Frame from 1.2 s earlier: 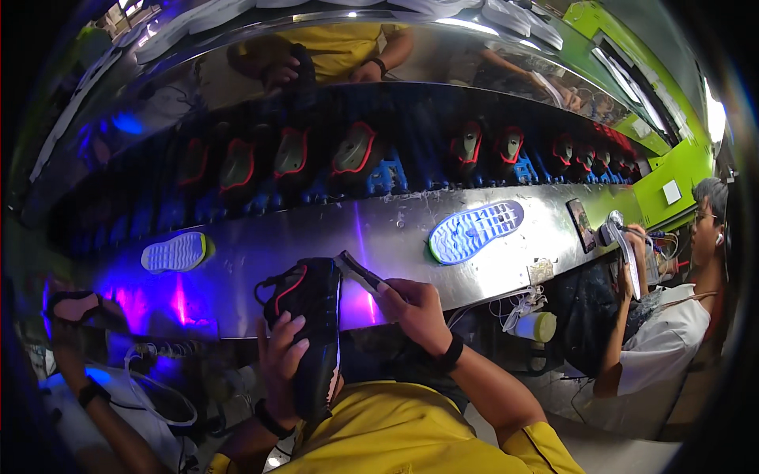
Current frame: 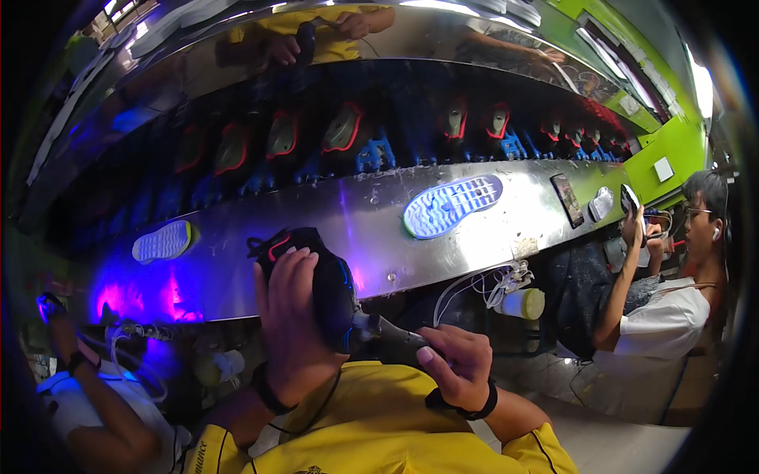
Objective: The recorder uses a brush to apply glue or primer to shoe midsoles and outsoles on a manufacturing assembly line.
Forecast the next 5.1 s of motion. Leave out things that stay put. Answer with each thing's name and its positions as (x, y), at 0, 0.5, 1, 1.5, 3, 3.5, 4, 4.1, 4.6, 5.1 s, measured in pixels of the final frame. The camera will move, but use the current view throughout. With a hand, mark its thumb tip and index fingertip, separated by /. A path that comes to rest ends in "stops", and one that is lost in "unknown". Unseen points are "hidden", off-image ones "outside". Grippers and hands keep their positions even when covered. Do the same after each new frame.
dark-handled glue brush: (397, 337) (411, 272) (346, 218) (338, 246) (384, 300) (402, 259) (410, 232) (409, 230) (413, 249) (451, 238)
black shoe upper with red trim: (318, 290) (329, 241) (286, 188) (279, 183) (288, 266) (305, 253) (318, 256) (310, 261) (318, 266) (403, 213)
left hand: (348, 310)/(315, 254) (340, 281)/(326, 198) (304, 241)/(301, 182) (285, 239)/(270, 164) (281, 250)/(273, 208) (277, 224)/(296, 224) (291, 256)/(314, 260) (302, 275)/(318, 273) (307, 284)/(342, 286) (368, 197)/(393, 195)
right hand: (420, 352)/(416, 337) (447, 295)/(449, 273) (370, 235)/(366, 219) (357, 263)/(360, 250) (420, 309)/(417, 295) (451, 267)/(447, 248) (465, 238)/(453, 204) (463, 236)/(451, 203) (447, 253)/(442, 235) (477, 246)/(467, 252)

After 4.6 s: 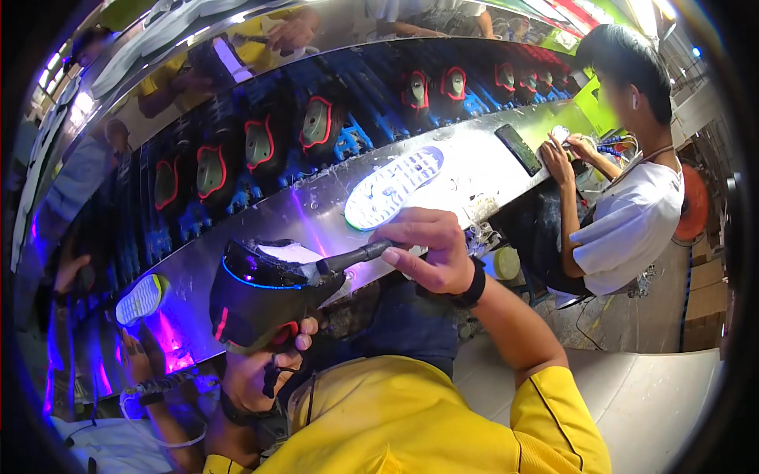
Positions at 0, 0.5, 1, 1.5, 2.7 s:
dark-handled glue brush: (352, 257) (398, 228) (462, 211) (444, 213) (326, 257)
black shoe upper with red trim: (270, 294) (335, 223) (373, 107) stops
black shoe upper with red trim: (259, 145) (259, 145) (259, 145) (257, 158) (228, 310)
left hand: (267, 311)/(300, 303) (304, 210)/(330, 197) (390, 101)/(373, 91) (273, 125)/(268, 120) (287, 324)/(238, 268)
right hand: (387, 254)/(380, 235) (425, 231)/(418, 236) (473, 222)/(463, 230) (457, 230)/(448, 235) (343, 275)/(348, 274)

